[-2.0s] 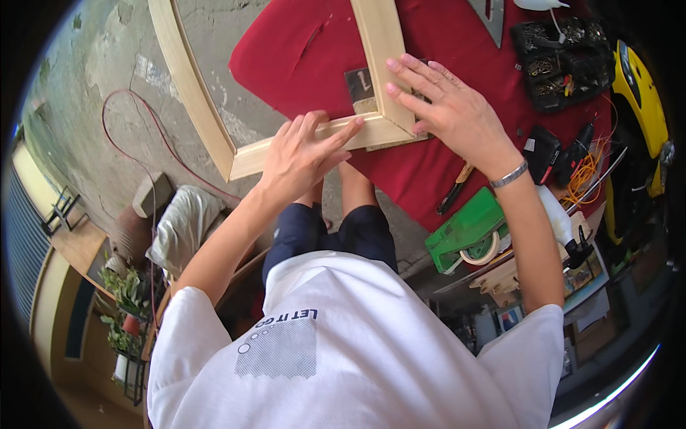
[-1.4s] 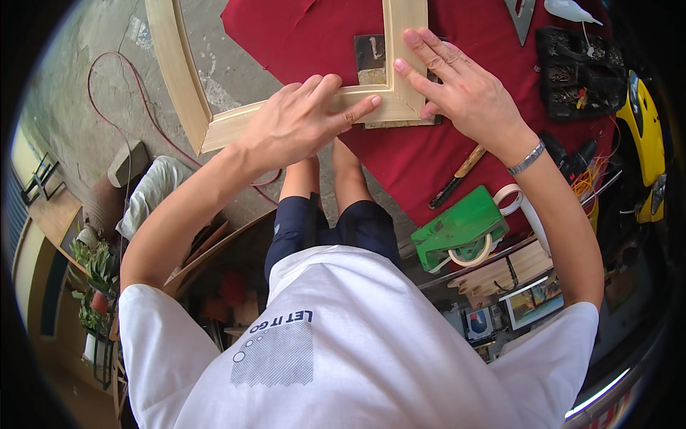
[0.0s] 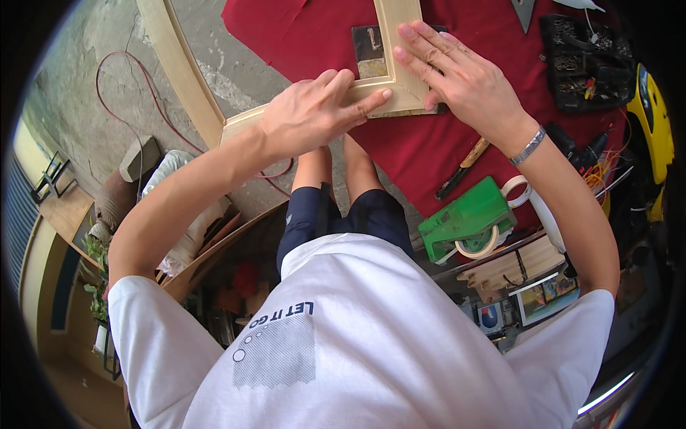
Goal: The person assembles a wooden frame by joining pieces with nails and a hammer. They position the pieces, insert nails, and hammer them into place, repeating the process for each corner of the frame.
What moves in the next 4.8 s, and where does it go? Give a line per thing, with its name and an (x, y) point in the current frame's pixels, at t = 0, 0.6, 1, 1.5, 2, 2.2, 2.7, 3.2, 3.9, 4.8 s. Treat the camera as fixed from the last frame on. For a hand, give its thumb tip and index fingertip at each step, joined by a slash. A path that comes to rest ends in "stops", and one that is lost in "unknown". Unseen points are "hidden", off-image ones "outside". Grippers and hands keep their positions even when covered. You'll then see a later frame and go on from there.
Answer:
light wooden frame: (401, 43) (399, 39) (398, 39) (395, 17) (398, 35) (396, 35) (399, 44) (396, 48) (391, 41) (403, 70)
left hand: (355, 120)/(393, 96) (355, 119)/(394, 95) (355, 117)/(395, 96) (356, 113)/(397, 93) (356, 120)/(394, 94) (355, 122)/(375, 71) (347, 124)/(370, 74) (352, 126)/(372, 73) (354, 119)/(384, 63) (362, 110)/(427, 53)
right hand: (430, 95)/(395, 45) (432, 94)/(396, 46) (428, 91)/(396, 43) (430, 86)/(398, 43) (392, 109)/(435, 67) (386, 111)/(429, 72) (381, 115)/(432, 88) (375, 111)/(432, 80) (375, 87)/(432, 83) (379, 85)/(441, 84)

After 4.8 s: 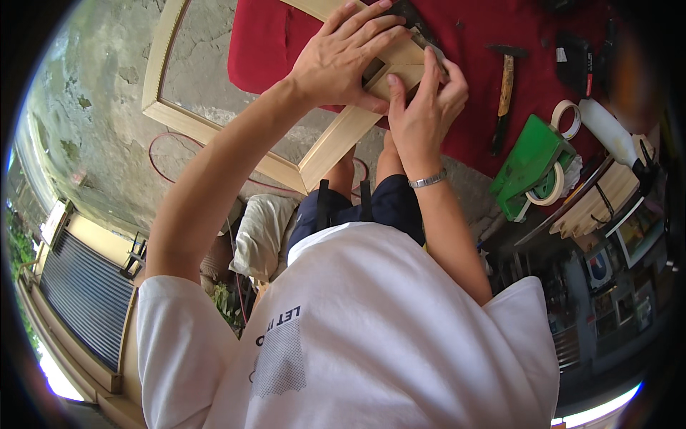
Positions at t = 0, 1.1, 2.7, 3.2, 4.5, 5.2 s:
light wooden frame: (399, 54) outside outside outside (391, 25) (396, 32)
left hand: (386, 104)/(408, 29) (364, 68)/(407, 43) (385, 104)/(424, 58) (390, 103)/(422, 61) (413, 103)/(384, 55) (396, 104)/(394, 53)
right hand: (388, 76)/(435, 49) (334, 140)/(352, 132) (351, 114)/(330, 111) (372, 124)/(370, 140) (464, 47)/(470, 47) (416, 64)/(422, 61)

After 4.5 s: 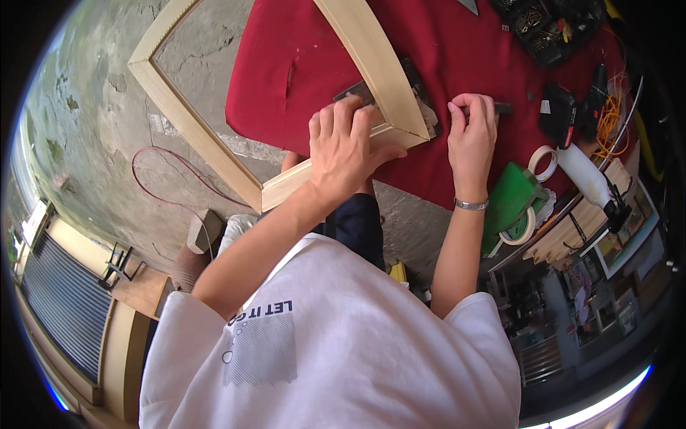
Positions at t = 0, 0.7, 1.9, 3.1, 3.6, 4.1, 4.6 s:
light wooden frame: (386, 77) (390, 88) (371, 79) (440, 84) (440, 66) (436, 73) (443, 70)
left hand: (399, 154)/(377, 109) (383, 154)/(387, 110) (315, 188)/(345, 167) (322, 159)/(372, 148) (369, 160)/(401, 144) (371, 160)/(404, 143) (385, 161)/(407, 143)
right hand: (453, 100)/(459, 101) (406, 120)/(413, 118) (429, 128)/(399, 68) (442, 150)/(433, 109) (444, 153)/(425, 108) (513, 7)/(535, 2) (444, 145)/(416, 116)

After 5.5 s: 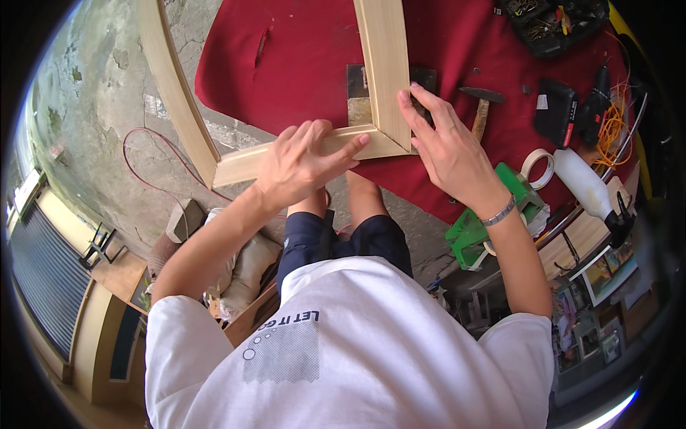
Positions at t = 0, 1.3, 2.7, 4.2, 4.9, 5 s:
light wooden frame: (388, 75) (383, 86) (345, 44) (340, 32) (343, 36) (340, 41)
left hand: (348, 166)/(370, 138) (367, 176)/(386, 145) (364, 162)/(412, 106) (387, 138)/(414, 98) stops
right hand: (415, 139)/(401, 92) (396, 157)/(418, 125) (357, 186)/(380, 174) (308, 213)/(313, 213) (314, 294)/(319, 294) (342, 250)/(343, 250)

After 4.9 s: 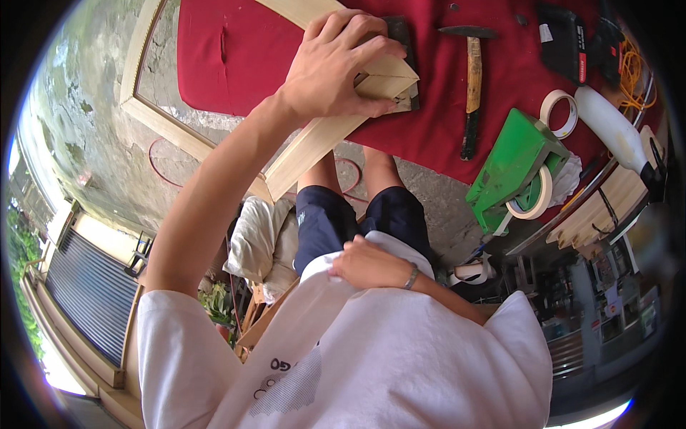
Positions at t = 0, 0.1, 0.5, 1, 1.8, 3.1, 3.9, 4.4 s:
light wooden frame: (300, 11) (299, 16) (304, 16) (381, 84) (389, 79) (321, 139) stops
right hand: (335, 270)/(342, 270) (352, 223)/(353, 223) (393, 81)/(416, 78) (390, 88)/(415, 78) (456, 7)/(462, 2) (383, 83)/(385, 70) stops

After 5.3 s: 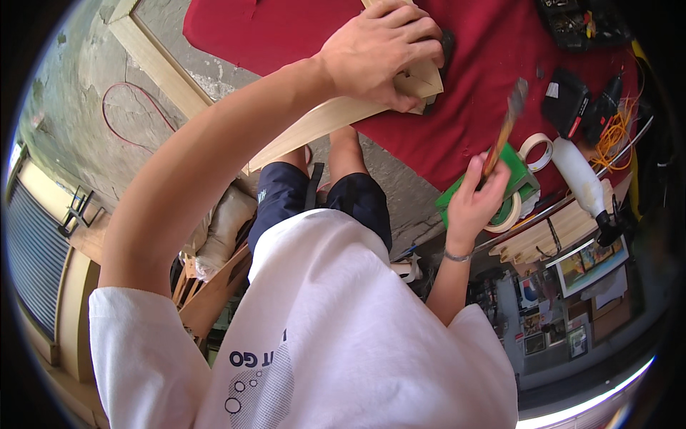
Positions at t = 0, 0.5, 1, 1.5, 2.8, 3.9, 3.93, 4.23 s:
light wooden frame: (334, 115) (335, 116) (337, 115) (339, 116) outside outside outside (375, 1)
hammer with wooden handle: (504, 134) (491, 190) (508, 203) (441, 129) (466, 150) (501, 90) stops
left hand: (418, 103)/(437, 61) (411, 94)/(438, 60) (413, 97)/(438, 61) (411, 95)/(441, 62) (416, 102)/(457, 44) (401, 100)/(449, 36) (398, 100)/(449, 38) (157, 92)/(164, 94)
right hand: (469, 159)/(479, 157) (462, 189)/(476, 171) (465, 191)/(476, 179) (443, 164)/(455, 159) (453, 168)/(461, 166) (418, 103)/(431, 73) (410, 98)/(420, 68) (406, 97)/(416, 72)

